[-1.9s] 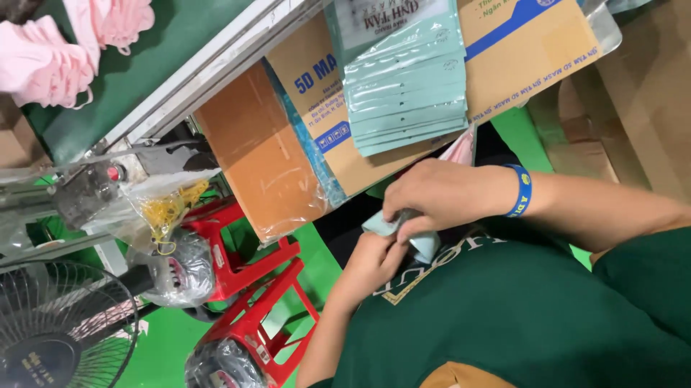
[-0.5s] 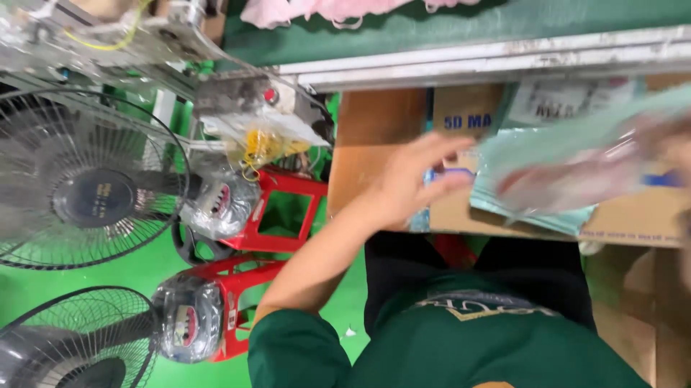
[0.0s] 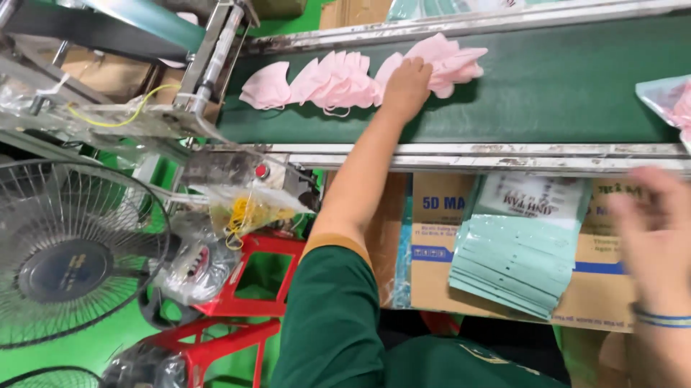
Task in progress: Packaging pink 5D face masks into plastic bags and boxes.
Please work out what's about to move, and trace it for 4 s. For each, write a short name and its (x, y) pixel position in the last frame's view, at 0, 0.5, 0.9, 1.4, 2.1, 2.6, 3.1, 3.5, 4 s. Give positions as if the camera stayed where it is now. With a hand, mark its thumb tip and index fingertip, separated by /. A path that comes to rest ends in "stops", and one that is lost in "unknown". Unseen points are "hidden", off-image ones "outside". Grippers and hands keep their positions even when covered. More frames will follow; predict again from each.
stack of pink masks: (434, 65) (482, 217) (411, 268) (412, 260) (360, 274) (381, 259) (373, 297) (497, 295) (498, 294)
teal plastic mask bag: (529, 205) (529, 205) (529, 205) (529, 205) (529, 205) (529, 205) (529, 205) (514, 198) (512, 196)
left hand: (428, 89)/(430, 72) (479, 235)/(463, 199) (393, 267)/(396, 232) (418, 282)/(420, 251) (376, 285)/(352, 245) (375, 284)/(368, 249) (364, 293)/(362, 271) (492, 287)/(492, 224) (491, 288)/(492, 233)
right hand: (583, 211)/(588, 191) (492, 241)/(492, 222) (452, 276)/(454, 255) (417, 238)/(413, 227) (385, 291)/(370, 250) (388, 283)/(376, 258) (493, 258)/(489, 247) (507, 232)/(516, 229) (501, 228)/(511, 224)

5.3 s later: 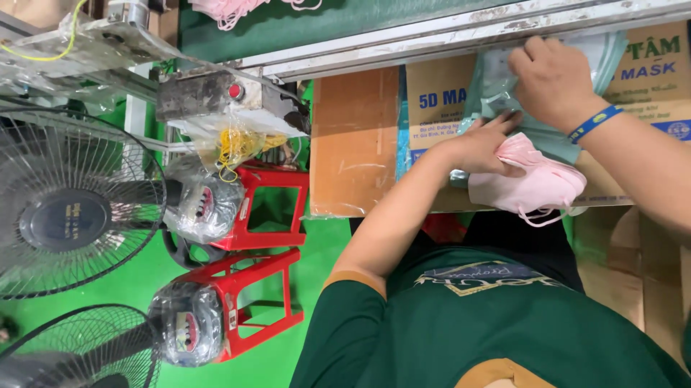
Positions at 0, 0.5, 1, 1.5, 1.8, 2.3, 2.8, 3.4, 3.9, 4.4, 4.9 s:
stack of pink masks: (527, 180) (536, 151) (496, 106) (539, 232) (529, 230) (529, 181) outside outside hidden hidden hidden
teal plastic mask bag: (551, 81) (551, 81) (578, 74) (539, 220) (529, 209) (534, 160) outside outside hidden hidden hidden
stack of pink masks: hidden hidden hidden hidden hidden hidden outside (490, 99) (397, 181) (400, 174) (415, 144)
left hand: (519, 179)/(520, 121) (499, 158)/(503, 138) (479, 131)/(479, 107) (520, 231)/(525, 209) (504, 201)/(495, 157) (483, 155)/(478, 135) outside (458, 122)/(424, 42) (404, 212)/(368, 143) (386, 178)/(380, 158) (384, 213)/(358, 142)
right hand: (524, 100)/(522, 81) (564, 79)/(548, 80) (493, 149)/(490, 103) (523, 210)/(501, 171) (535, 189)/(526, 178) (576, 155)/(575, 131) outside (500, 131)/(504, 107) (405, 188)/(393, 155) (401, 178)/(390, 158) (407, 176)/(392, 162)

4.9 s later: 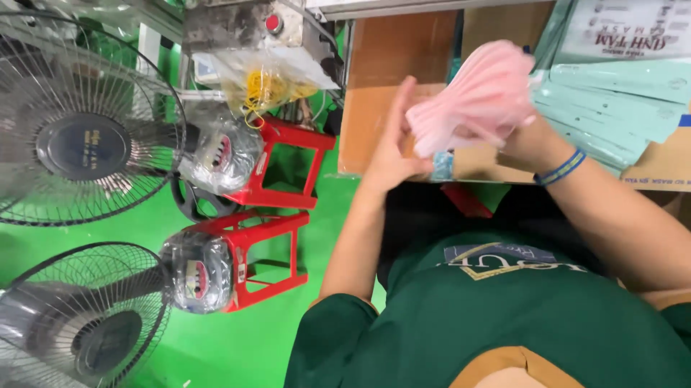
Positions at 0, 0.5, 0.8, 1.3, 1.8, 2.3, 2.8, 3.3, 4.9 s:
stack of pink masks: (475, 99) (509, 165) (485, 163) (593, 167) (581, 173) (582, 170) (582, 90) (604, 63) outside
teal plastic mask bag: (626, 41) (626, 41) (625, 43) (633, 44) (629, 51) (646, 47) outside (624, 54) outside
left hand: (437, 169)/(414, 90) (473, 195)/(470, 158) (463, 162)/(482, 111) (585, 161)/(597, 135) (576, 165)/(587, 140) (572, 164)/(585, 137) (557, 84)/(579, 57) (548, 111)/(573, 94) outside
right hand: (459, 134)/(446, 118) (527, 217)/(500, 179) (619, 91)/(625, 80) (628, 69)/(640, 69) (601, 101)/(617, 92) (629, 63)/(620, 47) (676, 57)/(677, 38) (565, 138)/(569, 100) outside

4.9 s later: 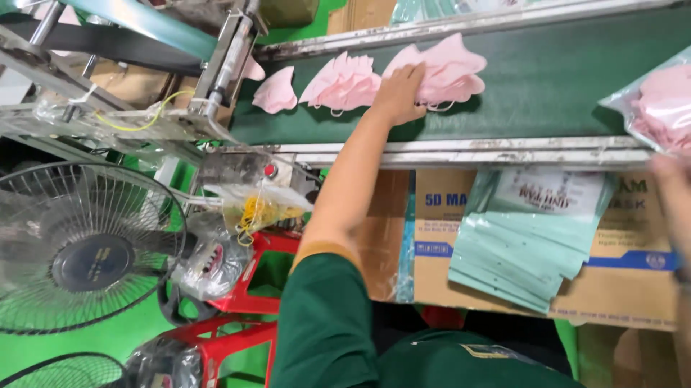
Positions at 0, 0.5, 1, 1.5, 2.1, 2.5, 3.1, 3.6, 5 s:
stack of pink masks: (437, 72) (539, 138) (421, 238) (382, 270) (418, 243) (392, 265) (523, 285) (532, 270) hidden
teal plastic mask bag: (540, 199) (540, 199) (540, 199) (540, 199) (540, 199) (540, 199) (543, 200) (547, 213) (516, 357)
left hand: (421, 109)/(423, 64) (521, 190)/(515, 153) (418, 277)/(423, 235) (383, 294)/(367, 245) (386, 312)/(376, 239) (383, 268)/(385, 241) (512, 283)/(524, 251) (498, 261)/(526, 251) (528, 362)/(541, 357)
right hand: (652, 190)/(664, 168) (532, 179)/(521, 148) (430, 266)/(444, 229) (402, 279)/(397, 254) (414, 280)/(400, 266) (550, 225)/(553, 212) (553, 197)/(563, 197) (556, 200)/(544, 200) (519, 357)/(503, 306)

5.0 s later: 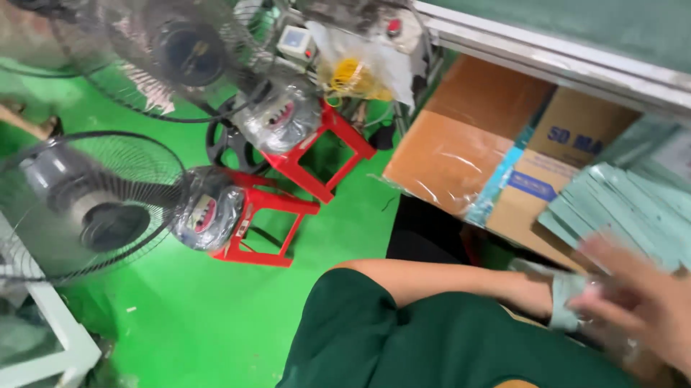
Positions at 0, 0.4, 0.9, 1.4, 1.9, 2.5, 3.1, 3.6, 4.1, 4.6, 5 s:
stack of pink masks: hidden hidden hidden (588, 245) outside hidden hidden hidden hidden hidden hidden
teal plastic mask bag: (578, 305) (589, 284) (589, 257) (589, 229) outside hidden hidden hidden hidden hidden hidden
stack of pink masks: hidden outside outside outside outside outside (494, 163) (497, 177) (557, 193) (502, 187) (613, 251)
teal plastic mask bag: (664, 156) (664, 156) (664, 156) (664, 156) (664, 156) (664, 156) (664, 156) (664, 156) (664, 156) (664, 156) outside
left hand: (582, 314)/(596, 316) (580, 298)/(585, 294) (572, 235)/(580, 221) (563, 214)/(567, 202) outside (679, 145)/(676, 128) (476, 184)/(489, 125) (483, 194)/(481, 140) (501, 228)/(511, 193) (493, 196)/(523, 173) (613, 241)/(644, 192)
right hand: (591, 304)/(599, 257) (596, 281)/(588, 250) unknown

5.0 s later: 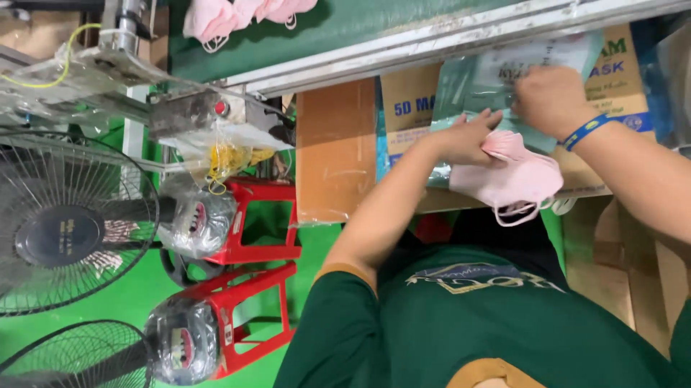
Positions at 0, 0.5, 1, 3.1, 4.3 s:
stack of pink masks: (507, 175) (480, 126) (473, 100) hidden hidden
teal plastic mask bag: (534, 70) (538, 97) (499, 94) hidden hidden
stack of pink masks: hidden hidden hidden outside (372, 177)
left hand: (500, 168)/(498, 114) (461, 130)/(470, 110) (453, 141)/(466, 127) outside (379, 196)/(355, 152)
right hand: (517, 106)/(530, 97) (537, 87)/(521, 77) (450, 161)/(437, 124) (548, 39)/outside (391, 202)/(372, 154)

